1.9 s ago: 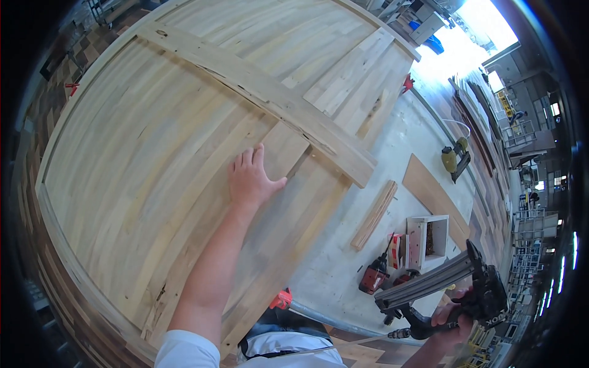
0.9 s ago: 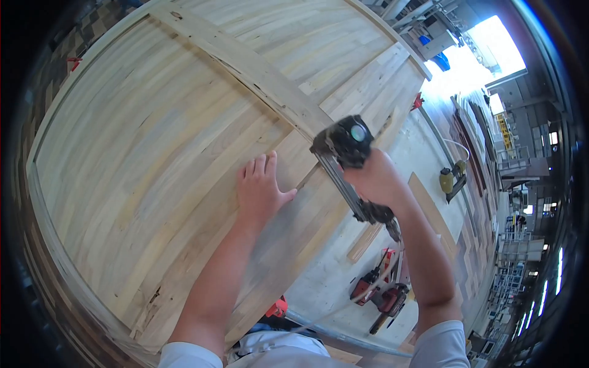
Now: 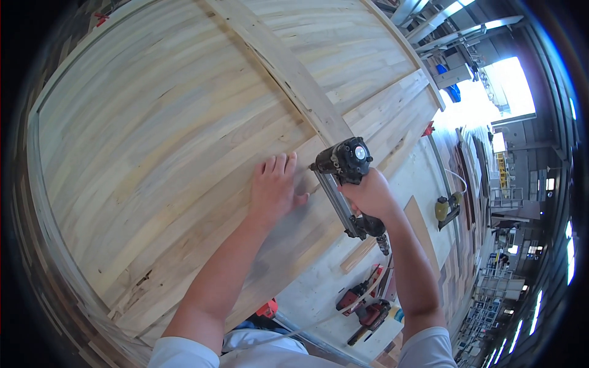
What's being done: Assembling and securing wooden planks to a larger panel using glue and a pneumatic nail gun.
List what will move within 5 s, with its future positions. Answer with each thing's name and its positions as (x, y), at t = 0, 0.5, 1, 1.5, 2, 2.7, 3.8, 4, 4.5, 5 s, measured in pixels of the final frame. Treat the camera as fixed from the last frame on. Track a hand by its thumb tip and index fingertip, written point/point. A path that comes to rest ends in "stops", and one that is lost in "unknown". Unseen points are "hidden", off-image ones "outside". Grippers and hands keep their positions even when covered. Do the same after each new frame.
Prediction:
black pneumatic nail gun: (343, 177) (309, 201) (291, 205) (262, 238) (225, 280) (173, 301) outside outside outside (346, 335)
left hand: (303, 196)/(293, 156) (209, 216)/(195, 204) (158, 261)/(145, 263) (142, 263)/(136, 265) (110, 301)/(102, 294) (108, 299)/(103, 294) (136, 317)/(114, 299) (148, 318)/(122, 296) (135, 312)/(117, 284) (154, 334)/(140, 317)
right hand: (346, 187)/(352, 195) (317, 210)/(315, 205) (292, 219)/(302, 217) (264, 247)/(270, 244) (234, 287)/(237, 279) (175, 311)/(191, 306) outside outside outside/(347, 367) (354, 331)/(351, 330)

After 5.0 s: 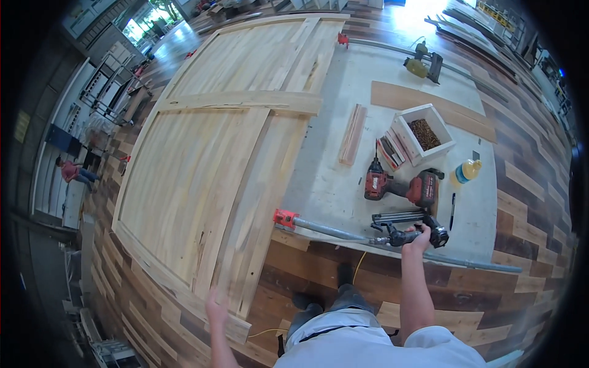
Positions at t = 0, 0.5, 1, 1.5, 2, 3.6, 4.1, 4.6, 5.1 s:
black pneumatic nail gun: (411, 230) (392, 224) stops
beige cloth rag: hidden hidden hidden hidden hidden (324, 212) (339, 227) (288, 320) (308, 210)
left hand: (227, 299)/(216, 288) (262, 319)/(248, 307) (259, 319)/(246, 306) (263, 319)/(251, 306) (264, 312)/(254, 301) unknown
right hand: (422, 224)/(418, 224) (383, 244)/(377, 248) (373, 227)/(370, 226) (307, 264)/(307, 262) (291, 282)/(289, 280) (327, 222)/(328, 221) (336, 232)/(337, 234) (303, 320)/(300, 321) (302, 209)/(303, 201)

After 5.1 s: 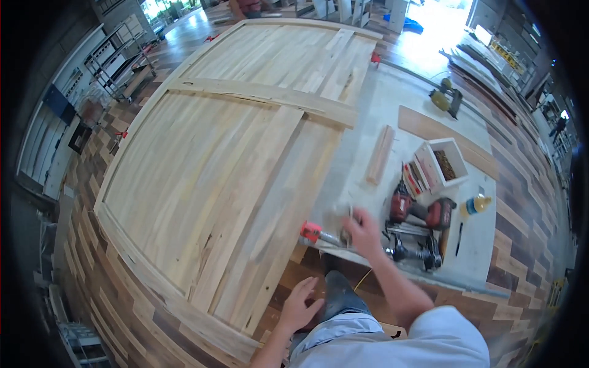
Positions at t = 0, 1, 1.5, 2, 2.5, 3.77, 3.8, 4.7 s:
beige cloth rag: (348, 224) (319, 143) (324, 144) (266, 215) (204, 290) (208, 125) (208, 121) (187, 93)
left hand: (323, 302)/(316, 280) (290, 301)/(281, 294) (260, 339)/(254, 336) outside outside (109, 232)/(117, 234) (110, 234)/(117, 237) (119, 239)/(125, 245)
right hand: (343, 221)/(343, 213) (317, 143)/(317, 142) (323, 156)/(320, 150) (269, 222)/(266, 214) (210, 299)/(204, 293) (203, 130)/(208, 132) (203, 123)/(208, 124) (185, 95)/(189, 95)

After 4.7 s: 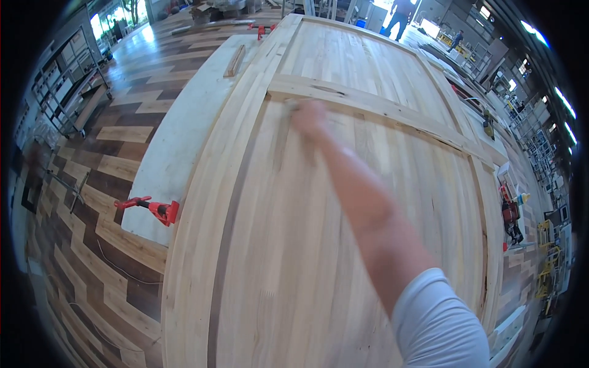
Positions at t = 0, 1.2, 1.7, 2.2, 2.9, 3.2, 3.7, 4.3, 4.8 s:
beige cloth rag: (293, 109) outside (503, 353) (520, 304) (515, 216) stops
left hand: outside outside (381, 367)/(366, 360) (418, 358)/(402, 355) (475, 354)/(463, 358) (477, 304)/(466, 307) (482, 266)/(473, 269) (485, 269)/(477, 272) (488, 272)/(481, 275)
right hand: (301, 112)/(302, 113) outside (506, 349)/(506, 346) (522, 300)/(521, 297) (516, 215)/(513, 213) (515, 235)/(513, 234) (513, 263)/(510, 264) (515, 267)/(512, 268) (519, 262)/(515, 263)

